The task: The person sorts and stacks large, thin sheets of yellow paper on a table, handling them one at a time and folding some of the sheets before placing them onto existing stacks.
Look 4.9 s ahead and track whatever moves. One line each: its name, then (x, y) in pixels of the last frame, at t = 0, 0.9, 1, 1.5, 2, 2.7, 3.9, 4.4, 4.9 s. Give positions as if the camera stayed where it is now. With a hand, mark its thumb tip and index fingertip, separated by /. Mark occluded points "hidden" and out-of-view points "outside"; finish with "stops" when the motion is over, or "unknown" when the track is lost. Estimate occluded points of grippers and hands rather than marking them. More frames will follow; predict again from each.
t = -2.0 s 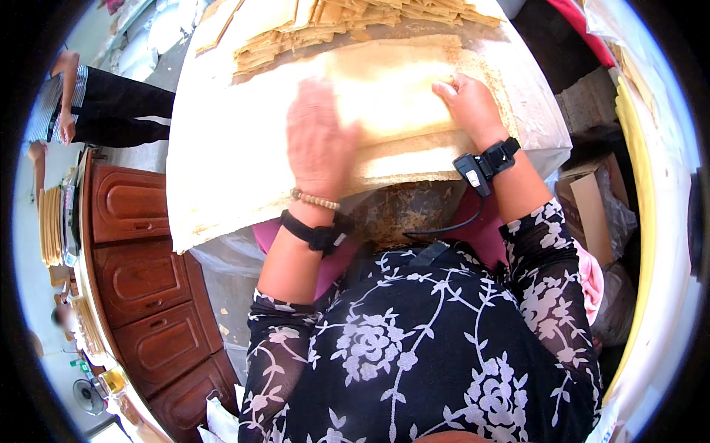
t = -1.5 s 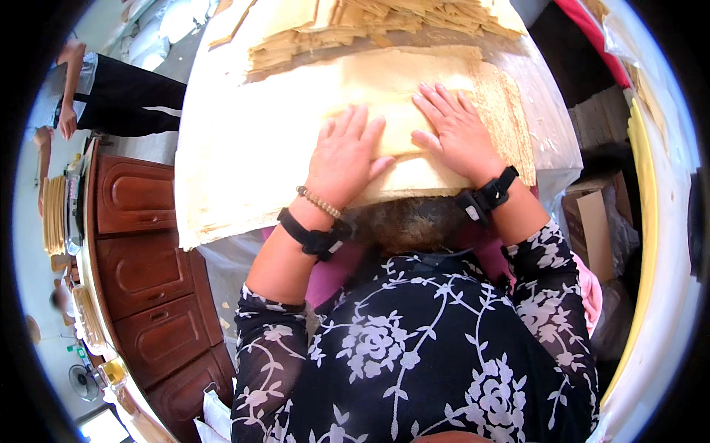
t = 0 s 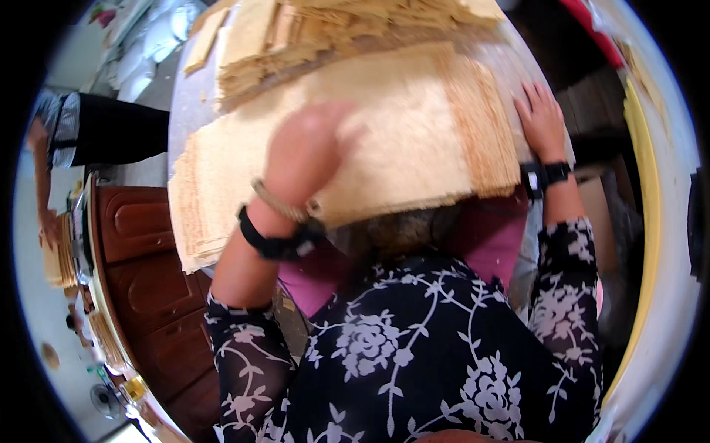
thin yellow paper sheet: (355, 144) (362, 119) (318, 90) (278, 146) (263, 148) (216, 172) (333, 144) (397, 160) (407, 134)
left hand: (359, 132)/(349, 108) (391, 150)/(387, 131) (344, 148)/(352, 131) (289, 177)/(309, 166) (331, 196)/(290, 157) (127, 217)/(136, 199) (268, 229)/(278, 231) (287, 243)/(307, 218) (339, 157)/(332, 149)
right hand: (518, 101)/(526, 83) (512, 92)/(518, 77) (510, 91)/(515, 75) (340, 113)/(356, 121) (318, 109)/(323, 110) (309, 176)/(301, 144) (401, 149)/(402, 92) (452, 199)/(437, 185) (462, 153)/(465, 136)

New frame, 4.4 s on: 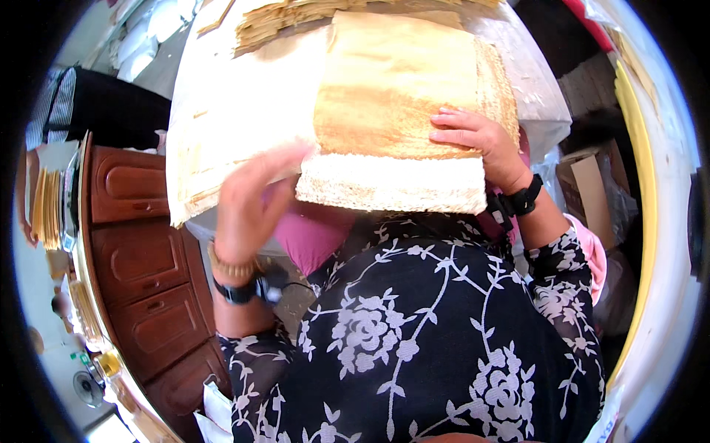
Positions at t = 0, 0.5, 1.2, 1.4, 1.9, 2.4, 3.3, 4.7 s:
thin yellow paper sheet: (397, 111) (406, 90) (395, 81) (396, 94) (387, 86) (390, 94) outside hidden
thin yellow paper sheet: hidden hidden hidden hidden hidden hidden (332, 114) (296, 96)
left hand: (284, 175)/(309, 145) (340, 108)/(333, 103) (352, 128)/(371, 97) (322, 122)/(330, 113) (331, 92)/(297, 91) (412, 126)/(394, 78) outside (247, 144)/(256, 129)
right hand: (450, 150)/(436, 134) (459, 109)/(461, 98) (465, 112)/(454, 91) (470, 92)/(468, 88) (443, 58)/(455, 68) (400, 101)/(405, 65) (503, 84)/(507, 66) (376, 63)/(371, 71)

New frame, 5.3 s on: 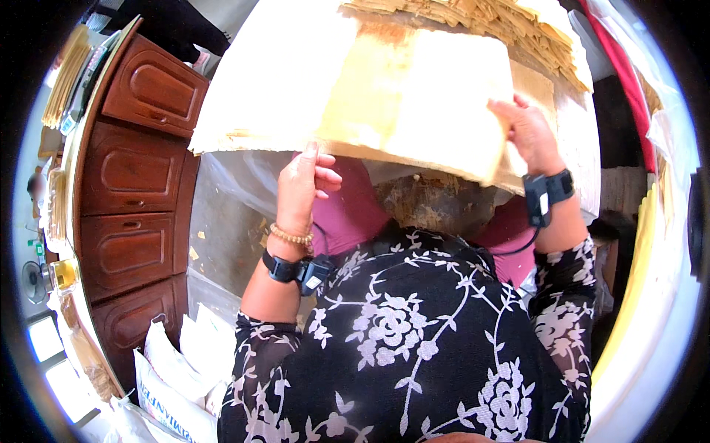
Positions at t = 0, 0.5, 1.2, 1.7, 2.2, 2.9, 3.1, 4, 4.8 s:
thin yellow paper sheet: (410, 97) (438, 97) (488, 128) (497, 118) (500, 125) (504, 133) (494, 144) (498, 127) (520, 22)
left hand: (310, 143)/(329, 161) (399, 153)/(415, 162) (386, 94)/(425, 80) (465, 104)/(455, 105) (490, 169)/(499, 124) (452, 133)/(480, 135) (422, 126)/(447, 125) (492, 157)/(498, 113) (432, 21)/(457, 9)
right hand: (491, 100)/(490, 93) (431, 157)/(430, 121) (519, 194)/(513, 180) (541, 158)/(532, 163) (538, 152)/(548, 148) (535, 187)/(539, 165) (528, 187)/(528, 172) (531, 124)/(534, 129) (585, 150)/(588, 135)

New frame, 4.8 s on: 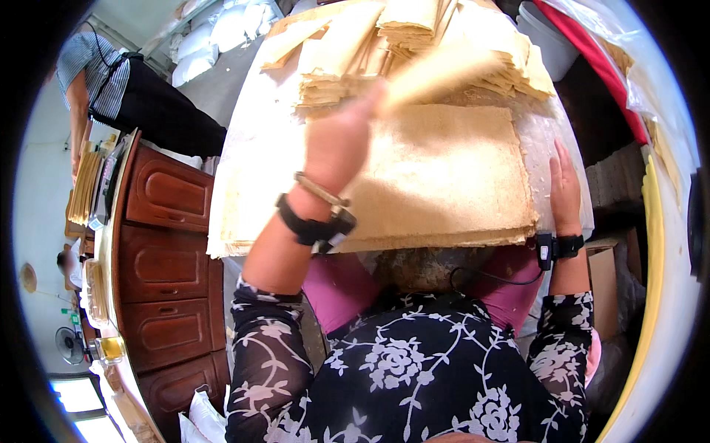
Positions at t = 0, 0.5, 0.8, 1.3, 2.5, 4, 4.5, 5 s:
thin yellow paper sheet: (433, 75) (333, 31) (338, 16) hidden hidden hidden hidden hidden
thin yellow paper sheet: (372, 172) (372, 172) (372, 172) (372, 172) (416, 147) (304, 144) (304, 154) (296, 140)
left hand: (360, 111)/(378, 88) (366, 50)/(340, 39) (381, 65)/(363, 46) (483, 212)/(475, 183) (467, 168)/(461, 169) (244, 198)/(241, 198) (244, 213)/(237, 217) (310, 190)/(308, 168)
right hand: (553, 159)/(554, 142) (535, 183)/(541, 162) (542, 175)/(543, 161) (543, 151)/(541, 144) (536, 144)/(537, 138) (330, 144)/(351, 156) (334, 157)/(340, 158) (335, 124)/(333, 129)

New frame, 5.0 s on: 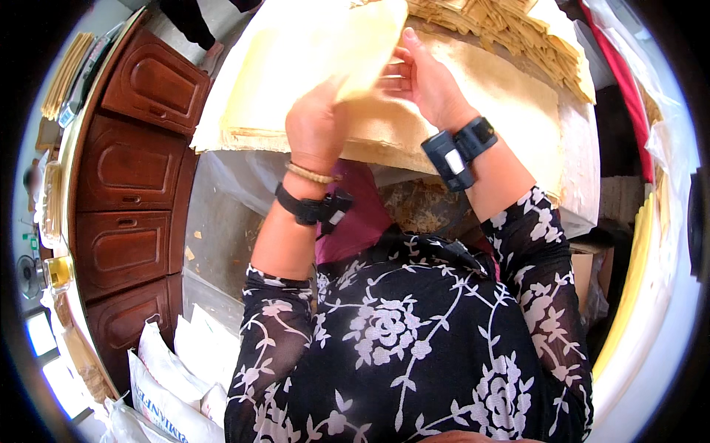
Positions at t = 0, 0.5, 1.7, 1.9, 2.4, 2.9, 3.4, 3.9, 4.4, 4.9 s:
thin yellow paper sheet: (322, 55) (245, 53) (351, 27) (454, 134) (447, 145) (454, 125) (450, 114) (453, 118) (458, 124) (464, 120)
left hand: (341, 97)/(348, 73) (111, 69)/(116, 63) unknown
right hand: (392, 42)/(379, 49) (365, 103)/(367, 74) (490, 94)/(471, 74) (518, 171)/(491, 153) (486, 205)/(465, 199) (502, 196)/(495, 172) (462, 158)/(466, 132) (468, 164)/(474, 142) (462, 175)/(471, 149) (468, 169)/(476, 141)

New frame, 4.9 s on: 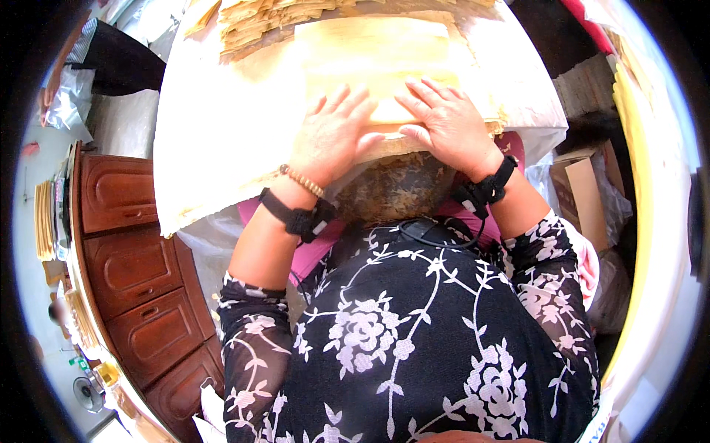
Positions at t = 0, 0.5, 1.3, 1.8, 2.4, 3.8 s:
thin yellow paper sheet: (377, 78) (382, 108) (386, 86) (378, 96) (399, 73) hidden
left hand: (372, 129)/(371, 94) (320, 138)/(325, 125) (354, 71)/(314, 38) (387, 124)/(360, 74) (341, 93)/(349, 79) (411, 145)/(408, 112)
right hand: (407, 128)/(402, 92) (453, 111)/(445, 105) (443, 65)/(450, 76) (391, 104)/(395, 67) (502, 49)/(501, 36) (494, 77)/(498, 65)

